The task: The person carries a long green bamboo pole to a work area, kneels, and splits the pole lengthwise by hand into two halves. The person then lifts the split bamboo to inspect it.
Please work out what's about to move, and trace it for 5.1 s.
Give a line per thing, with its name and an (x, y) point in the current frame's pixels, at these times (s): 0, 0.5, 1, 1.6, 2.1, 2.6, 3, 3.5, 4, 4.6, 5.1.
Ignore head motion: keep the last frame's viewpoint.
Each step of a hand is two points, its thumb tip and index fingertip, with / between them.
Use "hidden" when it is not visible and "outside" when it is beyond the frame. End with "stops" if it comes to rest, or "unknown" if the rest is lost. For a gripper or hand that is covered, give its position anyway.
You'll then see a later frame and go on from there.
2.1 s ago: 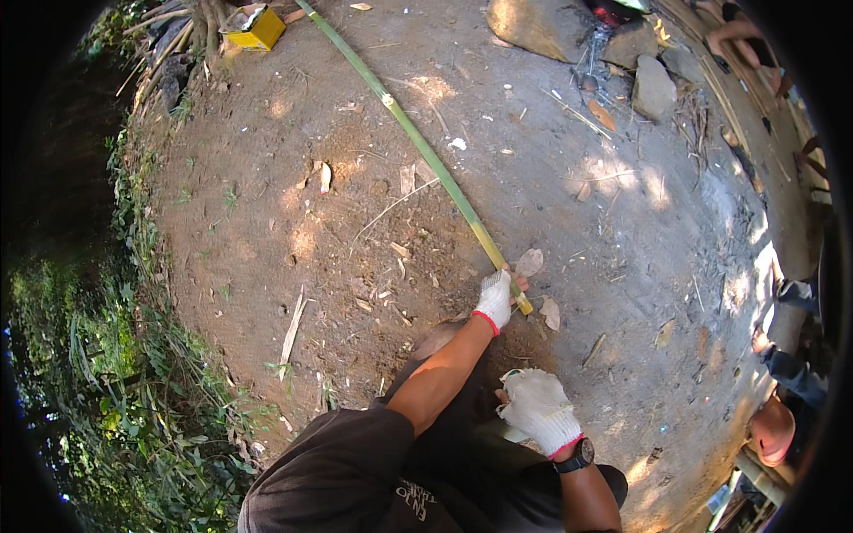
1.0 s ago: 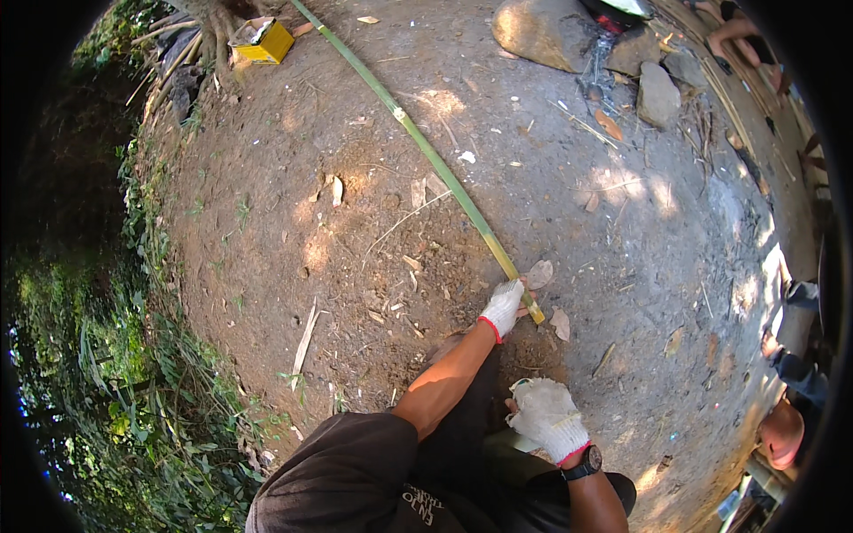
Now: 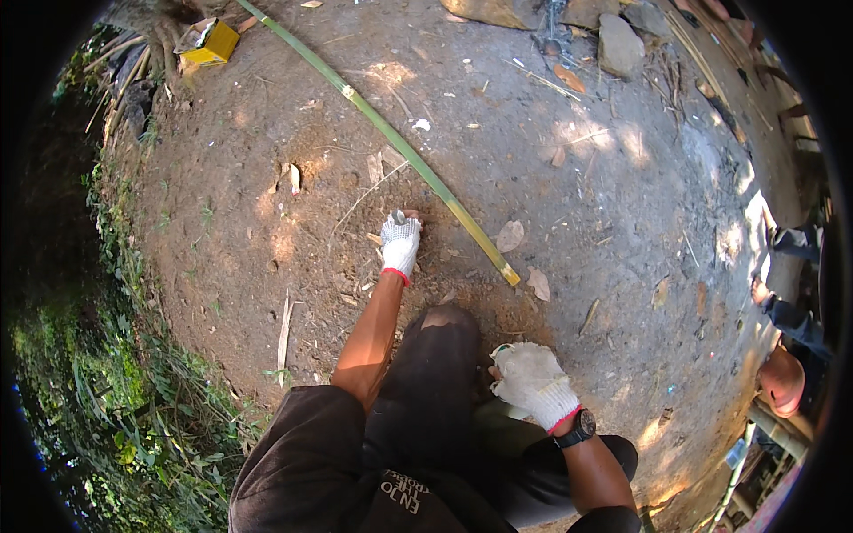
thin curved bamboo sliver: (365, 196) (365, 196) (365, 196) (361, 204) (329, 306) (308, 271) stops
flat pale bamboo shavings: (381, 165) (381, 165) (381, 165) (381, 165) (381, 165) (381, 165) (381, 158) (263, 231) (264, 286) stops
left hand: (416, 216)/(418, 217) (441, 242)/(438, 239) (461, 212)/(446, 219) (401, 195)/(388, 175) (372, 285)/(362, 272) (367, 215)/(358, 210) (394, 190)/(400, 156) (288, 233)/(279, 229) (422, 169)/(422, 177) (371, 211)/(356, 206) (358, 239)/(332, 231)
right hand: (498, 378)/(507, 371) (500, 374)/(508, 368) (498, 371)/(511, 365) (497, 382)/(509, 374) (503, 408)/(512, 388) (492, 484)/(502, 458) (476, 492)/(483, 459) (529, 504)/(525, 476) (493, 235)/(501, 227) (471, 233)/(476, 230) (474, 232)/(478, 232)

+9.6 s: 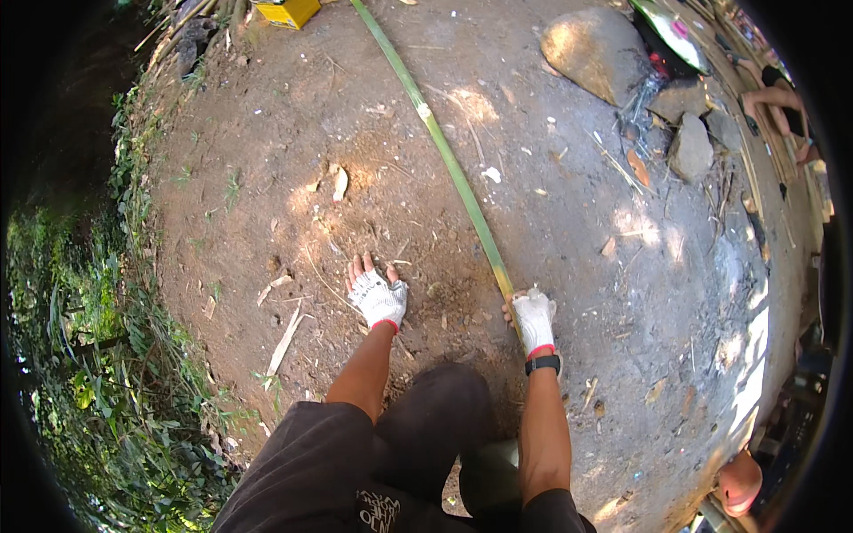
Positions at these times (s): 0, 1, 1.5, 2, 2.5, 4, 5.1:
long green bamboo pole: (424, 112) (420, 112) (421, 114) (424, 114) (406, 104) (352, 307) (588, 477)
thin curved bamboo sliver: (327, 284) (327, 284) (327, 284) (382, 315) (423, 338) hidden hidden
left hand: (389, 271)/(364, 255) (387, 270)/(362, 254) (388, 270)/(362, 254) (454, 292)/(448, 286) (489, 296)/(507, 297) (287, 500)/(301, 509) (358, 255)/(343, 231)
right hand: (509, 295)/(508, 299) (503, 284)/(509, 297) (502, 285)/(509, 299) (503, 289)/(508, 298) (503, 295)/(514, 302) (413, 205)/(420, 189) (643, 530)/(649, 513)

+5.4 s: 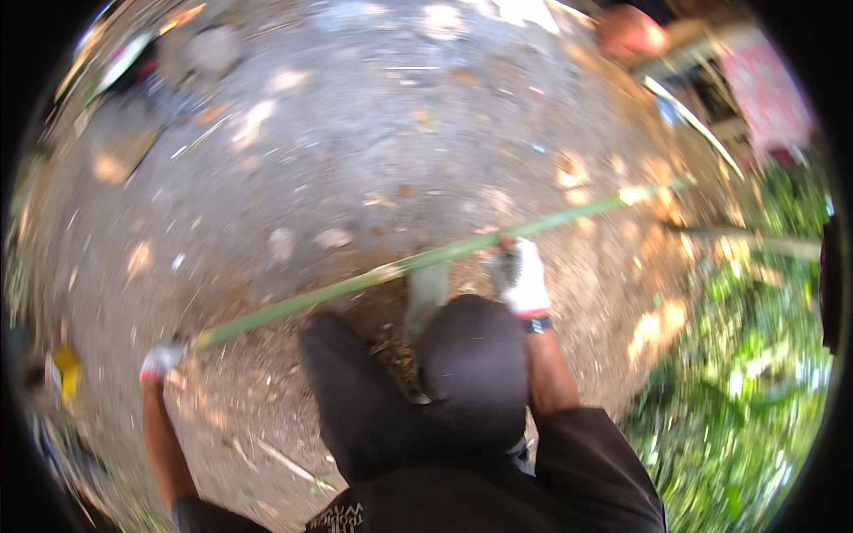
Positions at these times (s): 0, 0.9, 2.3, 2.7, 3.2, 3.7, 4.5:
long green bamboo pole: (389, 272) (461, 261) (450, 254) (437, 257) (424, 252) (450, 253) (450, 251)
left hand: (197, 336)/(192, 328) (270, 275)/(254, 271) (271, 281)/(256, 276) (248, 292)/(235, 280) (228, 292)/(214, 281) (270, 274)/(255, 269) (270, 273)/(258, 268)
right hand: (506, 243)/(501, 239) (539, 255)/(532, 252) (528, 241)/(523, 241) (515, 240)/(513, 239) (503, 235)/(500, 234) (530, 239)/(522, 240) (529, 236)/(523, 237)

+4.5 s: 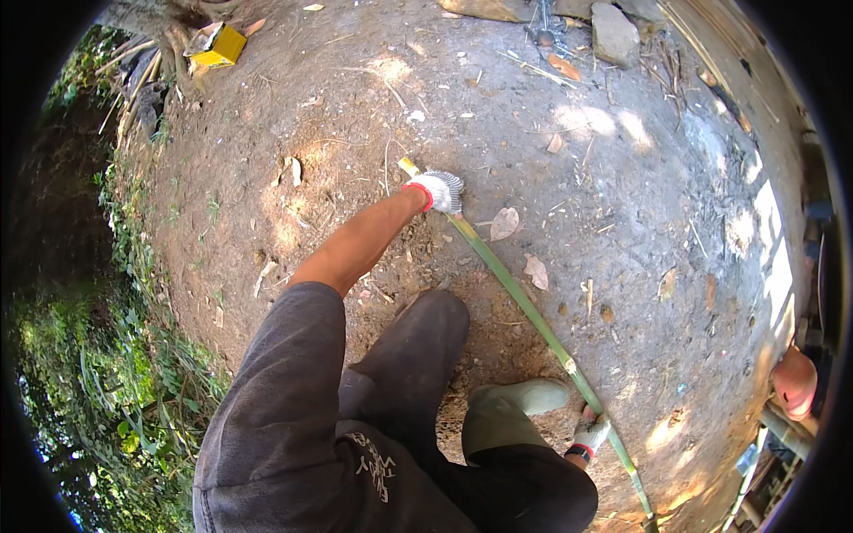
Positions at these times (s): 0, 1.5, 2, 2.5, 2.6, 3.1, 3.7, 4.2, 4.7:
long green bamboo pole: (569, 366) (567, 367) (568, 366) (567, 366) (567, 366) (568, 366) (568, 368) (567, 367) (548, 353)
left hand: (456, 215)/(449, 198) (454, 217)/(447, 198) (455, 206)/(455, 188) (452, 207)/(452, 189) (451, 207)/(451, 192) (447, 209)/(448, 194) (448, 212)/(449, 194) (453, 203)/(454, 191) (421, 188)/(423, 174)
right hand: (607, 414)/(603, 408) (606, 415)/(602, 410) (606, 415)/(602, 410) (607, 416)/(602, 410) (607, 416)/(602, 410) (606, 416)/(601, 411) (607, 417)/(602, 411) (598, 417)/(595, 413) (588, 411)/(587, 408)

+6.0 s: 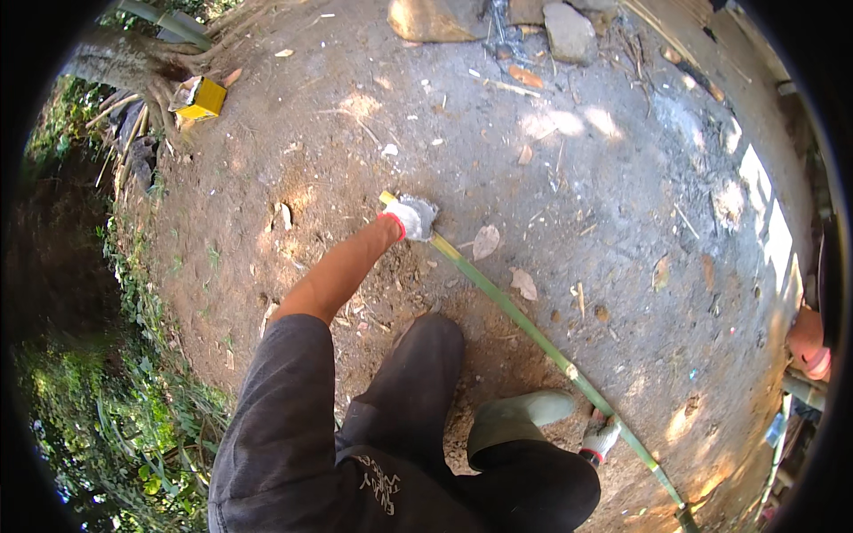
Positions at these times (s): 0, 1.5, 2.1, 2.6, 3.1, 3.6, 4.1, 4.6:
long green bamboo pole: (570, 372) (267, 56) (314, 109) (312, 111) (327, 131) stops
left hand: (428, 236)/(426, 221) (456, 278)/(471, 292) (505, 274)/(512, 279) (476, 231)/(489, 234) (463, 242)/(473, 245) (459, 243)/(473, 247) stops
right hand: (618, 417)/(613, 410) (358, 154)/(369, 167) (402, 180)/(409, 188) (393, 157)/(404, 152) (540, 235)/(543, 233) (479, 228)/(480, 223) (450, 231)/(456, 231) (449, 230)/(457, 233)

